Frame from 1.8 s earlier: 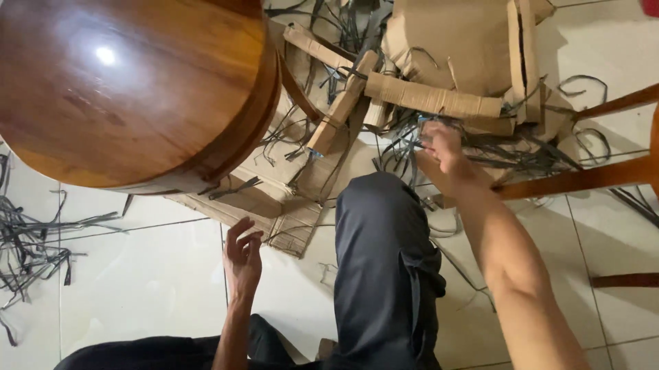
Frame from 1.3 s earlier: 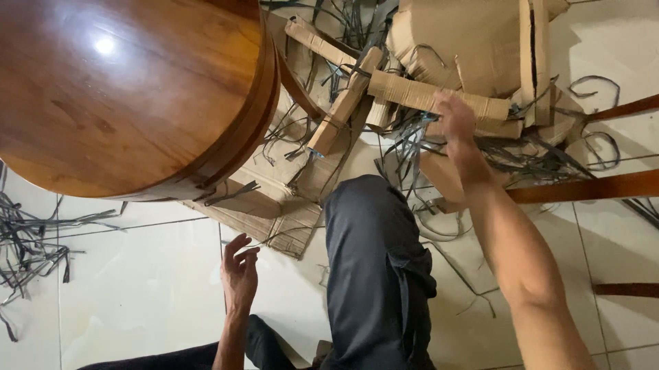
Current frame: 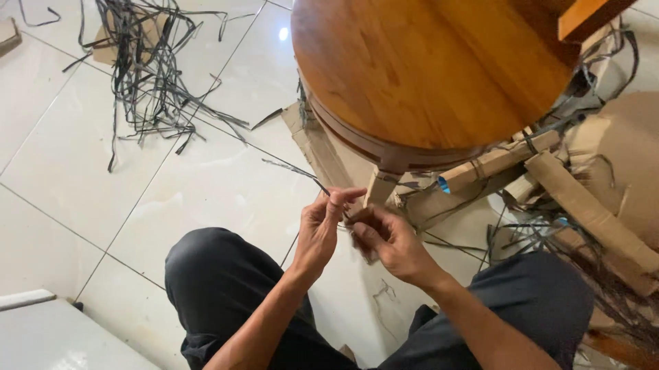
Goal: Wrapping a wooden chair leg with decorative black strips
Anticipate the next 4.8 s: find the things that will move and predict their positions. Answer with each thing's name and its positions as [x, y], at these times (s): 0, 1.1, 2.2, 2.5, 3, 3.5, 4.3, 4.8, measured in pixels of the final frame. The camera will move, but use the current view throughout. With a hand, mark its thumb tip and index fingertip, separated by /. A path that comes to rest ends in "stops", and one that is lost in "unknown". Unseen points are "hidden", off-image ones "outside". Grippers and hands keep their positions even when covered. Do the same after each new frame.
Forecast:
black plastic strip: [335, 201] [348, 198] [352, 206] [354, 211] [355, 207] [360, 212] [352, 198] [326, 188]
left hand: [344, 192]/[367, 191] [337, 197]/[335, 184] [343, 202]/[348, 198] [351, 206]/[356, 202] [326, 192]/[338, 193] [353, 208]/[352, 204] [333, 198]/[334, 192] [263, 180]/[265, 175]
right hand: [356, 226]/[350, 224] [373, 199]/[370, 215] [373, 205]/[361, 207] [361, 215]/[358, 215] [370, 210]/[370, 218] [369, 211]/[370, 219] [385, 199]/[364, 194] [391, 190]/[388, 215]

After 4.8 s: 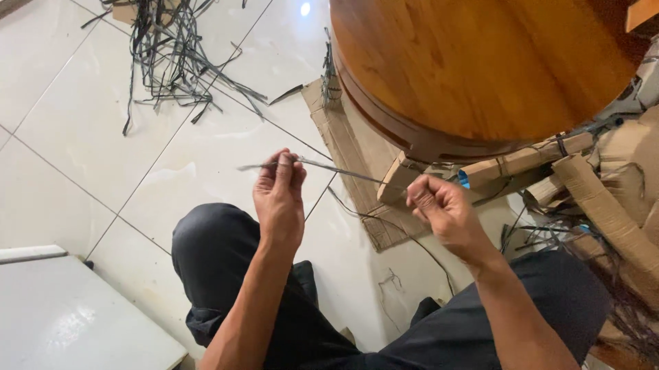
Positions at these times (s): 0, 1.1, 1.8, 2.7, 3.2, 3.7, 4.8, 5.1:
black plastic strip: [348, 173] [390, 192] [418, 158] [409, 180] [404, 186] [397, 189] [408, 191] [405, 189]
left hand: [282, 158]/[284, 153] [366, 189]/[354, 197] [378, 147]/[383, 137] [383, 167]/[381, 174] [386, 172]/[388, 183] [397, 178]/[396, 181] [406, 179]/[401, 194] [394, 172]/[395, 178]
right hand: [417, 183]/[410, 208] [433, 197]/[434, 193] [415, 147]/[413, 155] [417, 175]/[421, 185] [408, 189]/[405, 190] [398, 202]/[394, 194] [414, 192]/[408, 192] [404, 193]/[399, 198]

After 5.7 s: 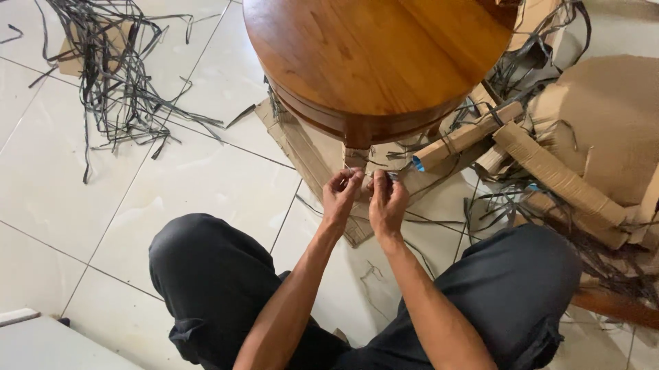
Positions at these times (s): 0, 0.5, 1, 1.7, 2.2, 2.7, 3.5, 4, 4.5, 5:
left hand: [363, 172]/[360, 175] [362, 169]/[362, 179] [354, 173]/[354, 185] [351, 174]/[350, 182] [336, 172]/[337, 179] [331, 167]/[333, 175] [357, 172]/[357, 172] [357, 170]/[356, 173] [360, 172]/[359, 172] [364, 176]/[361, 175]
right hand: [379, 171]/[371, 187] [378, 162]/[372, 174] [367, 172]/[364, 175] [371, 173]/[369, 177] [386, 169]/[388, 167] [386, 154]/[387, 152] [400, 175]/[396, 175] [370, 171]/[372, 168] [368, 177]/[368, 183] [369, 179]/[371, 173]

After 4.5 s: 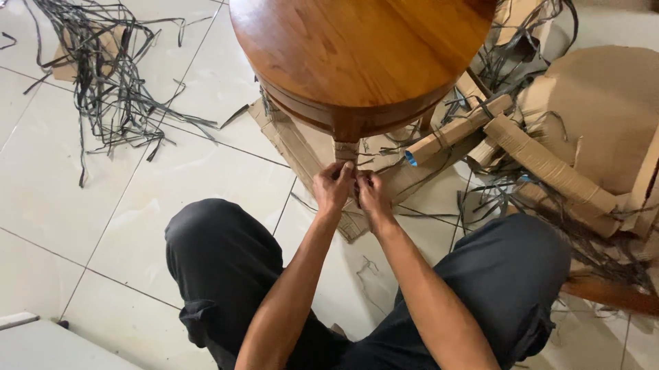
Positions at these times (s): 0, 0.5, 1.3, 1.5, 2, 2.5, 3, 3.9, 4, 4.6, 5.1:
left hand: [351, 167]/[350, 168] [355, 172]/[352, 171] [352, 171]/[349, 170] [352, 172]/[350, 171] [347, 169]/[350, 174] [339, 169]/[345, 171] [350, 171]/[347, 171] [338, 166]/[344, 170] [338, 165]/[342, 169] [330, 201]/[327, 203] [334, 228]/[329, 224]
right hand: [359, 173]/[360, 179] [360, 174]/[361, 168] [355, 167]/[361, 168] [353, 166]/[356, 167] [350, 172]/[350, 168] [356, 166]/[352, 166] [355, 165]/[354, 167] [374, 154]/[370, 161] [376, 153]/[371, 161] [356, 204]/[358, 205] [348, 223]/[346, 219]

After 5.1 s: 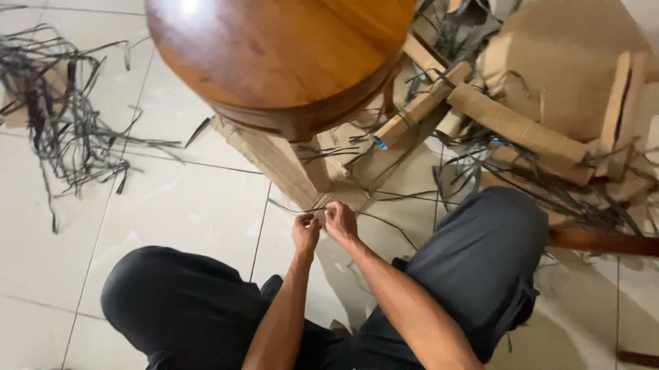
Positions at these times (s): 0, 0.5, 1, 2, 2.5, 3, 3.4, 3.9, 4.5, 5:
black plastic strip: hidden hidden hidden [360, 150] [337, 156] [308, 159] [307, 158] [329, 171] [329, 170] [312, 166]
left hand: [317, 219]/[312, 216] [321, 224]/[317, 220] [324, 229]/[321, 228] [315, 223]/[313, 223] [296, 173]/[296, 171] [288, 146]/[297, 147] [285, 156]/[295, 154] [295, 165]/[303, 165] [295, 163]/[304, 162] [310, 166]/[312, 167]
right hand: [328, 213]/[327, 208] [356, 198]/[362, 189] [384, 176]/[388, 165] [358, 148]/[360, 145] [335, 150]/[331, 144] [346, 165]/[342, 157] [340, 166]/[346, 166] [334, 173]/[333, 175] stops

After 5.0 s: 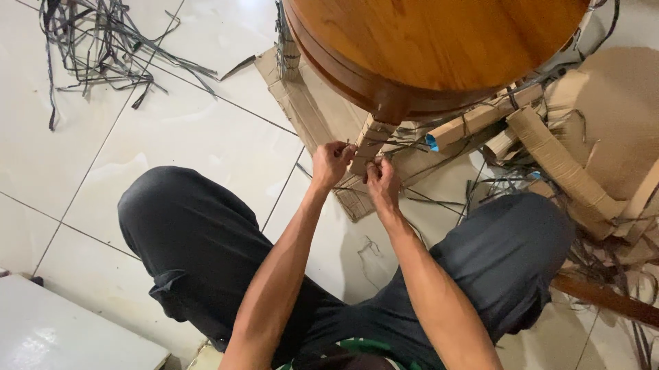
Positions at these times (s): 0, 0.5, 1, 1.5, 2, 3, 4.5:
black plastic strip: [353, 148] [364, 158] [369, 158] [369, 157] [371, 154] [377, 159] [374, 155]
left hand: [353, 148]/[353, 149] [357, 158]/[357, 156] [363, 156]/[363, 156] [369, 153]/[366, 156] stops
right hand: [370, 164]/[369, 164] [377, 159]/[374, 162] [374, 162]/[370, 164] [370, 164]/[367, 169] [375, 155]/[378, 157] [387, 156]/[385, 162] [376, 163]/[375, 163]

